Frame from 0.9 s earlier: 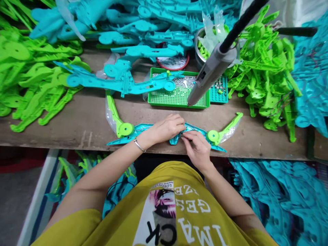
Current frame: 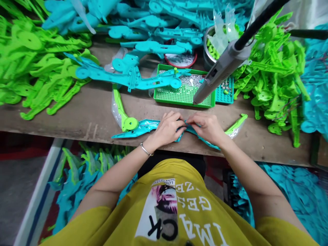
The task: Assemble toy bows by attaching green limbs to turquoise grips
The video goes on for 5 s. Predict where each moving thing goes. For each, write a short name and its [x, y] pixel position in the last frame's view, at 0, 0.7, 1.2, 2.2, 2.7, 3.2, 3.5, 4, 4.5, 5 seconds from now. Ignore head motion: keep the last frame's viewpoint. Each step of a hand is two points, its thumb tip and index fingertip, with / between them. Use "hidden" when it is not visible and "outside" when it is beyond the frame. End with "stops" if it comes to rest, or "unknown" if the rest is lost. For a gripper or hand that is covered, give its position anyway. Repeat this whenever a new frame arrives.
left hand: [185, 128]/[185, 127] [186, 127]/[185, 127] [186, 126]/[184, 129] [183, 140]/[185, 128] [182, 143]/[185, 128] [182, 142]/[185, 127] stops
right hand: [191, 124]/[186, 125] [190, 125]/[186, 126] [190, 122]/[185, 122] [187, 123]/[185, 124] [186, 123]/[185, 125] [186, 122]/[185, 124] [187, 122]/[185, 124] [189, 118]/[185, 116] [185, 123]/[185, 119] [205, 118]/[202, 114]

